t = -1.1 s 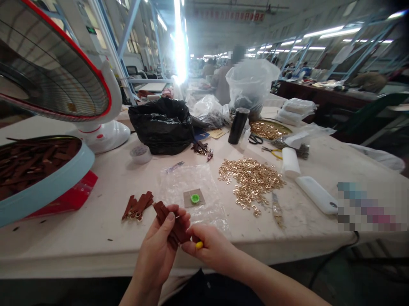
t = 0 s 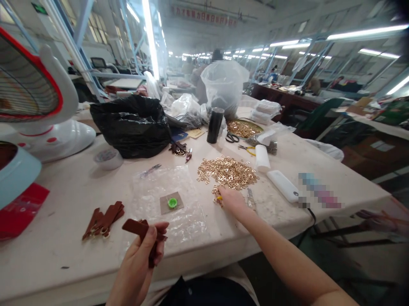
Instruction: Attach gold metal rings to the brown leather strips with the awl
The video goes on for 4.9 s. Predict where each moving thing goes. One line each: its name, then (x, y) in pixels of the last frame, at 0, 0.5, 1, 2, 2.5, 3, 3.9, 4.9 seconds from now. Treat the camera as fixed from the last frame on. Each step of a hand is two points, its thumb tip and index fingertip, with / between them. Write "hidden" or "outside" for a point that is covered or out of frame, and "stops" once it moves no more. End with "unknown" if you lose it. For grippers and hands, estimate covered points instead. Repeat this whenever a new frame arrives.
yellow-handled awl: (219, 199) (221, 199) (206, 222) (200, 233) (197, 235) (194, 240) (191, 246) (191, 248)
brown leather strip: (141, 229) (144, 232) (151, 230) (147, 231) (143, 241) (144, 249) (145, 250) (146, 254)
bunch of brown leather strips: (152, 249) (155, 253) (157, 247) (150, 244) (147, 232) (149, 234) (152, 234) (154, 236)
gold metal ring clasp: hidden hidden (192, 223) (179, 236) (176, 230) stops
left hand: (156, 225)/(164, 226) (159, 232)/(165, 225) (170, 229)/(170, 229) (166, 229)/(163, 238) (168, 228)/(164, 233) (168, 231)/(165, 238) (168, 232)/(166, 239) (169, 233)/(165, 236)
right hand: (223, 196)/(220, 194) (221, 198)/(219, 199) (194, 221)/(191, 223) (182, 228)/(182, 239) (179, 231)/(171, 233) (179, 232)/(172, 228) (179, 235)/(170, 230) (180, 236)/(172, 232)

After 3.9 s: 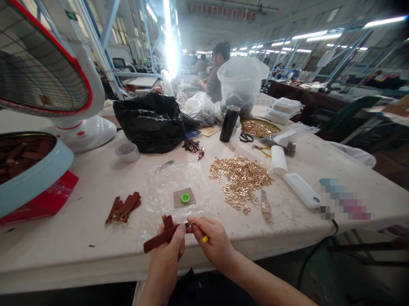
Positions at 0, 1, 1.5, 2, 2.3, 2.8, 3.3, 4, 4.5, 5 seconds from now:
yellow-handled awl: (204, 239) (204, 241) (205, 236) (202, 238) (200, 239) (204, 239) (212, 219) (209, 229) (208, 231) (212, 240)
brown leather strip: (162, 238) (163, 242) (161, 243) (166, 244) (163, 241) (165, 239) (167, 237) (168, 236) (168, 224) (171, 220)
bunch of brown leather strips: (168, 224) (170, 226) (170, 224) (172, 224) (169, 223) (172, 222) (174, 220) (177, 221) (172, 235) (173, 233)
gold metal ring clasp: (190, 223) (190, 224) (191, 221) (191, 220) (189, 219) (190, 221) (193, 219) (192, 226) (190, 229) (193, 232)
right hand: (193, 228)/(184, 222) (194, 229)/(186, 224) (194, 224)/(186, 221) (194, 225)/(186, 216) (192, 225)/(184, 216) (194, 226)/(188, 228) (196, 215)/(199, 231) (195, 228)/(198, 236) (191, 229)/(195, 240) (194, 240)/(190, 234)

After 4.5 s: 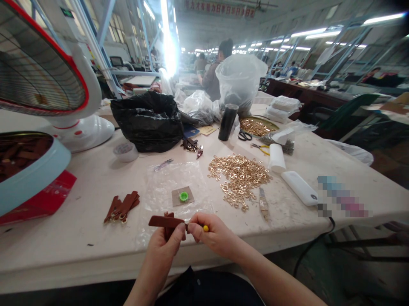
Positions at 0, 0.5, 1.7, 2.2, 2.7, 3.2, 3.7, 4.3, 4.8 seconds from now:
yellow-handled awl: (206, 229) (209, 238) (207, 228) (208, 228) (207, 229) (205, 227) (206, 227) (205, 229) (206, 221)
brown leather strip: (166, 222) (169, 219) (186, 219) (195, 215) (198, 213) (196, 212) (197, 210) (199, 215) (196, 210)
bunch of brown leather strips: (169, 233) (171, 231) (181, 240) (185, 235) (184, 236) (185, 239) (184, 238) (179, 231) (180, 226)
left hand: (185, 223)/(181, 230) (185, 224)/(178, 238) (193, 235)/(193, 237) (197, 231)/(196, 229) (192, 233)/(193, 235) (192, 238)/(193, 239) (192, 235)/(193, 237) (193, 229)/(193, 226) (194, 226)/(192, 223)
right hand: (189, 227)/(192, 238) (192, 238)/(187, 232) (190, 231)/(197, 230) (194, 222)/(199, 226) (193, 224)/(191, 226) (190, 224)/(189, 229) (193, 220)/(192, 226) (192, 221)/(189, 222) (191, 215)/(188, 219)

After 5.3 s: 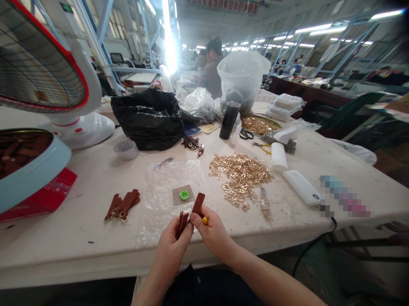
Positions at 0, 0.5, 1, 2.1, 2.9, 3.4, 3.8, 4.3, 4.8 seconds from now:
yellow-handled awl: (205, 221) (205, 216) (206, 212) (216, 192) (197, 189) (221, 192) (215, 202) (226, 205) (202, 223)
brown leather strip: (197, 208) (195, 205) (193, 206) (169, 200) (170, 205) (179, 202) (184, 203) (185, 204) (188, 205)
bunch of brown leather strips: (182, 224) (180, 222) (178, 222) (158, 219) (156, 222) (165, 219) (168, 222) stops
left hand: (195, 222)/(193, 222) (193, 221)/(191, 219) (192, 220)/(189, 221) (171, 215)/(165, 221) (169, 218)/(164, 225) (178, 216)/(176, 221) (183, 219)/(179, 222) (183, 219)/(179, 221) (185, 222)/(179, 223)
right hand: (191, 214)/(188, 218) (190, 210)/(189, 217) (193, 205)/(194, 217) (216, 178)/(210, 191) (190, 181)/(191, 191) (223, 176)/(215, 190) (216, 184)/(209, 201) (213, 195)/(207, 197) (185, 221)/(184, 222)

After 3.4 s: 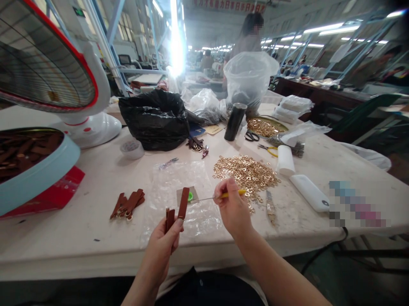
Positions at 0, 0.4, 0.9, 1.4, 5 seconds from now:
yellow-handled awl: (226, 196) (221, 206) (231, 210) (206, 227) (220, 208)
brown leather strip: (183, 205) (188, 205) (190, 207) (193, 207) hidden
left hand: (182, 219)/(180, 223) (187, 222)/(183, 225) (187, 222)/(183, 223) (189, 225)/(183, 226) unknown
right hand: (228, 179)/(220, 193) (222, 188)/(214, 205) (218, 198)/(212, 201) (189, 224)/(189, 225) (201, 207)/(201, 212)

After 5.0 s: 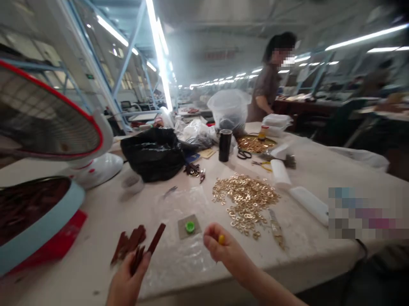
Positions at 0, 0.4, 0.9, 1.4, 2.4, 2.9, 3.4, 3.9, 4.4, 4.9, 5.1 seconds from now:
yellow-handled awl: (221, 240) (220, 258) (199, 285) (209, 288) (235, 225) (227, 252) (215, 289) (216, 269) (214, 271) (216, 271) (214, 286)
brown leather strip: hidden hidden (165, 251) (170, 257) (177, 262) (179, 253) (183, 257) (176, 262) (174, 265) (174, 279) (171, 281)
bunch of brown leather strips: hidden (108, 261) (172, 281) (172, 291) (176, 277) (177, 268) (181, 272) (177, 275) (177, 278) (178, 287) (175, 291)
gold metal ring clasp: hidden hidden hidden hidden hidden (212, 247) (202, 276) (198, 266) (197, 268) stops
right hand: (201, 241)/(204, 247) (201, 252)/(200, 261) (184, 282)/(192, 295) (194, 285)/(200, 297) (237, 225)/(236, 226) (218, 250)/(216, 251) (205, 280)/(208, 283) (202, 268)/(203, 276) (199, 269)/(202, 280) (199, 271)/(201, 280) (200, 274)/(198, 278)

